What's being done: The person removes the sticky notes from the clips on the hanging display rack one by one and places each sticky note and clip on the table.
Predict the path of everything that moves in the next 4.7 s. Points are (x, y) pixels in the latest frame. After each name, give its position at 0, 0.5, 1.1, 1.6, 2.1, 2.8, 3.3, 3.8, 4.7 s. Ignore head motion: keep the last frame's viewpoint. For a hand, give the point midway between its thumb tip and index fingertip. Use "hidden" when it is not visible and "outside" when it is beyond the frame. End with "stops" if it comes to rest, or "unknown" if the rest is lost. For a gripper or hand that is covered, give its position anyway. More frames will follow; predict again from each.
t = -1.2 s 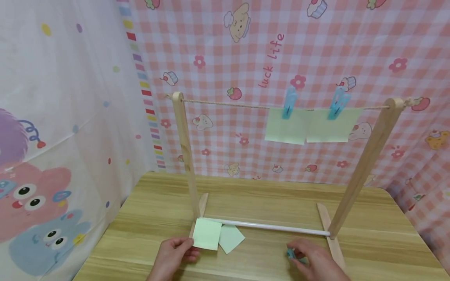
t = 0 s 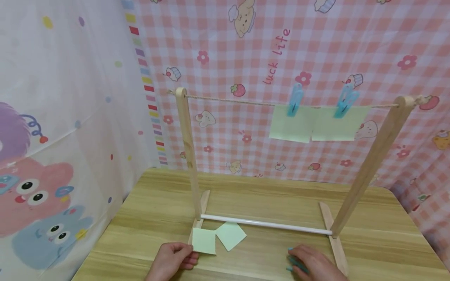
left hand: (196, 245) (194, 250) (189, 241) (190, 228) (195, 219) (199, 212) (201, 208) (207, 201) (218, 188)
right hand: (284, 255) (285, 253) (288, 241) (291, 232) (292, 226) (294, 218) (294, 209) (295, 202) (294, 187)

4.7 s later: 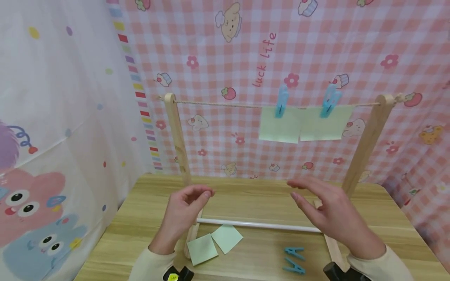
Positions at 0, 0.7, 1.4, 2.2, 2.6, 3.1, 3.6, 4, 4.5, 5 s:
left hand: (212, 191) (222, 182) (229, 173) (237, 161) (243, 153) (249, 146) (254, 141) (259, 139) stops
right hand: (285, 187) (287, 173) (291, 159) (292, 141) (296, 128) (298, 119) (294, 108) (288, 100) (282, 93) (281, 91)

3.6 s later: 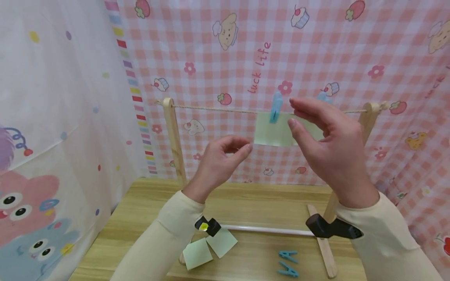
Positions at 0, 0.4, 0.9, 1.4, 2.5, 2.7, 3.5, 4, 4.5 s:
pale green sticky note: (274, 130) (274, 130) (273, 130) (273, 130) (273, 131) (272, 131) (268, 133) (264, 134) (257, 139)
left hand: (249, 145) (254, 143) (256, 142) (256, 143) (254, 144) (253, 143) (248, 146) (245, 146) (240, 151)
right hand: (288, 113) (281, 106) (276, 99) (275, 97) (272, 99) (271, 99) (277, 87) (278, 88) (284, 99)

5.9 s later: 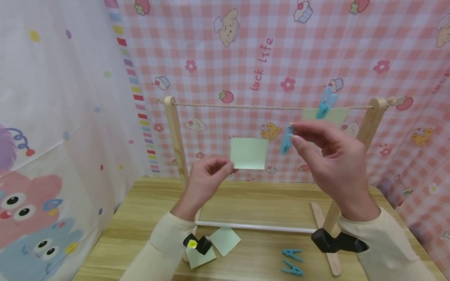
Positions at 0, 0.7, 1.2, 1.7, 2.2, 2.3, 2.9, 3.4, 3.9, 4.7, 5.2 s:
pale green sticky note: (249, 154) (243, 162) (239, 169) (236, 177) (234, 189) (233, 191) (229, 203) (224, 212) (223, 220) (220, 238) (220, 249)
blue plastic clip: (287, 140) (289, 153) (289, 164) (290, 174) (291, 184) (291, 186) (288, 200) (289, 212) (288, 222) (285, 243) (284, 254)
left hand: (232, 164) (227, 173) (224, 179) (221, 188) (221, 198) (220, 199) (217, 212) (212, 220) (212, 228) (207, 245) (207, 255)
right hand: (290, 135) (292, 150) (291, 159) (291, 170) (292, 181) (292, 183) (288, 195) (288, 207) (285, 216) (280, 237) (278, 247)

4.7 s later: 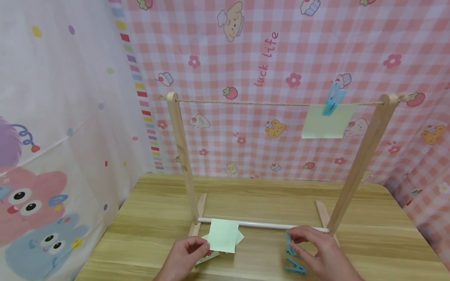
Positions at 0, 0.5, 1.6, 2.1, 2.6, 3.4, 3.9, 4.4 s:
pale green sticky note: (223, 236) (223, 246) (222, 261) (222, 262) (228, 265) stops
blue plastic clip: (289, 242) (288, 253) (290, 269) (292, 271) (290, 275) (294, 277) stops
left hand: (210, 242) (210, 252) (210, 263) (211, 263) (209, 258) (212, 234) (213, 224) (217, 216)
right hand: (284, 236) (282, 246) (280, 263) (281, 265) (282, 257) (290, 236) (299, 227) (302, 217)

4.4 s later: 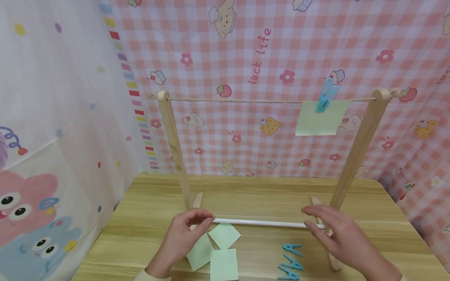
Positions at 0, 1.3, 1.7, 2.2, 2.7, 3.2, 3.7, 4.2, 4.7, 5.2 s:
left hand: (212, 216) (231, 194) (238, 189) (245, 182) (251, 174) (260, 168) (267, 162) (275, 152) (284, 146) (293, 140)
right hand: (297, 214) (305, 190) (307, 183) (307, 171) (315, 157) (328, 142) (341, 128) (345, 109) (343, 93) (331, 89)

